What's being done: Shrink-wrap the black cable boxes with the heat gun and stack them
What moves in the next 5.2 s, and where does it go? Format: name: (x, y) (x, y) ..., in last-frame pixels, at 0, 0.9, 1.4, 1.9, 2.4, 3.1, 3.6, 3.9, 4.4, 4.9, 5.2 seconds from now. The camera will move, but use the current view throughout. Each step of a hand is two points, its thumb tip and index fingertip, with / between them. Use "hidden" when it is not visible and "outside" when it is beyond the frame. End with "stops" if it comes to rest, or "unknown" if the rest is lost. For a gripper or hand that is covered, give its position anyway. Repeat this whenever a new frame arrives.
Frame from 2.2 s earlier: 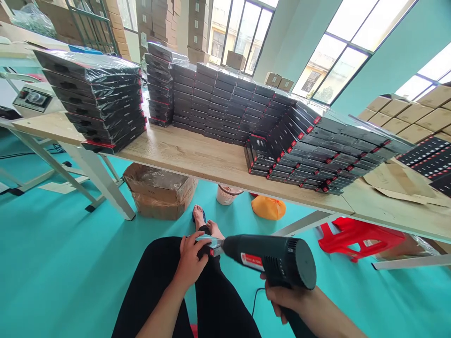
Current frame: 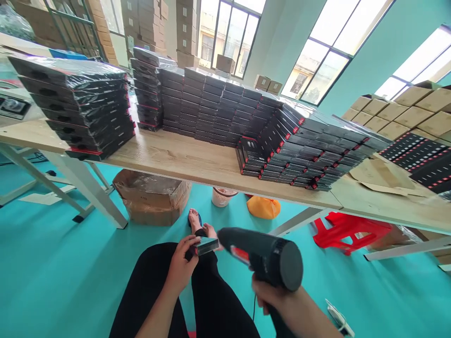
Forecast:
black heat gun: (264, 255) (257, 284) (257, 238) (243, 246) (260, 259) (253, 232) (269, 265) (269, 275) (255, 260) (278, 243) (278, 253)
black cable box: (204, 247) (195, 257) (191, 270) (198, 270) (197, 262) (197, 269) (193, 253) (192, 252) (197, 251) (212, 249) (209, 248)
left hand: (197, 254)/(200, 242) (186, 246)/(189, 241) (191, 244)/(203, 244) (195, 244)/(204, 243) (193, 241)/(204, 242) (197, 245)/(207, 248) (184, 238)/(195, 236) (180, 239)/(193, 236) (208, 256)/(205, 243) stops
right hand: (254, 289)/(256, 297) (257, 328)/(250, 322) (251, 260)/(245, 260) (241, 274)/(236, 268) (259, 287)/(253, 285) (243, 256)/(241, 254) (263, 301)/(259, 300) (259, 313)/(254, 317) (256, 291)/(251, 289) (272, 275)/(265, 269) (275, 281)/(268, 275)

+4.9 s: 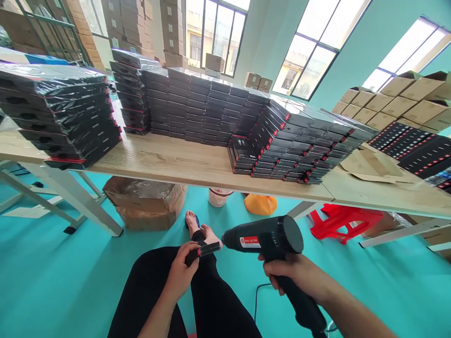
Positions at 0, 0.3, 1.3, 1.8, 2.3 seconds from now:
black heat gun: (268, 238) (269, 247) (256, 301) (244, 282) hidden
black cable box: (206, 250) (203, 249) (182, 270) (180, 277) (185, 137)
left hand: (200, 256)/(197, 247) (200, 255)/(197, 246) (177, 243)/(189, 239) (176, 249)/(189, 239) (192, 141)/(191, 123)
right hand: (262, 270)/(257, 264) (266, 276)/(260, 271) outside/(265, 331) (264, 321)/(264, 314) (220, 225)/(216, 226)

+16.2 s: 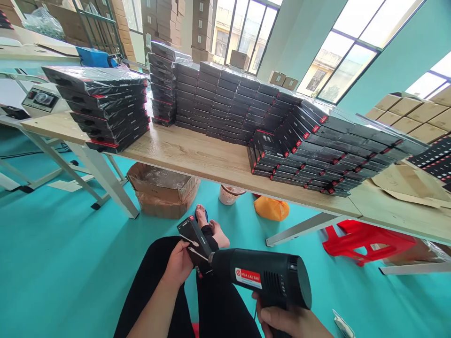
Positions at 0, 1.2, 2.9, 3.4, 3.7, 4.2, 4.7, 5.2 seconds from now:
black heat gun: hidden (272, 277) (237, 279) (236, 254) (252, 229) (244, 243) (262, 273) (264, 274)
black cable box: (196, 244) (191, 260) (201, 259) (200, 279) (202, 268) (204, 264) (204, 257) (191, 238)
left hand: (192, 242)/(193, 241) (188, 234)/(202, 235) (192, 246)/(194, 237) (196, 244)/(199, 241) (196, 241)/(205, 245) (194, 243)/(199, 238) (192, 238)/(204, 234) (176, 232)/(182, 224)

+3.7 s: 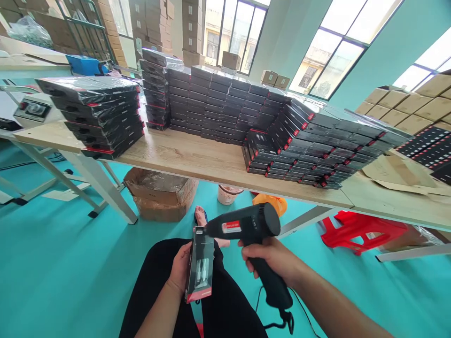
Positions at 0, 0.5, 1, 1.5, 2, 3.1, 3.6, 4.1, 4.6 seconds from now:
black heat gun: (248, 225) (241, 240) (260, 267) (261, 267) (256, 273) hidden (273, 239) (270, 249) (288, 245)
black cable box: (201, 265) (200, 262) (199, 257) (187, 240) (189, 241) (198, 253) (214, 244) (212, 250) (215, 247)
left hand: (195, 242)/(205, 245) (193, 244)/(198, 239) (191, 240)/(203, 235) (175, 235)/(181, 226) (178, 236)/(188, 225) (193, 246)/(194, 239) (208, 251)/(204, 240) (216, 258)/(216, 246) (211, 254)/(212, 243)
right hand: (240, 252)/(237, 248) (242, 269)/(240, 266) (263, 310)/(263, 312) (261, 296)/(251, 291) (256, 308)/(254, 314) unknown

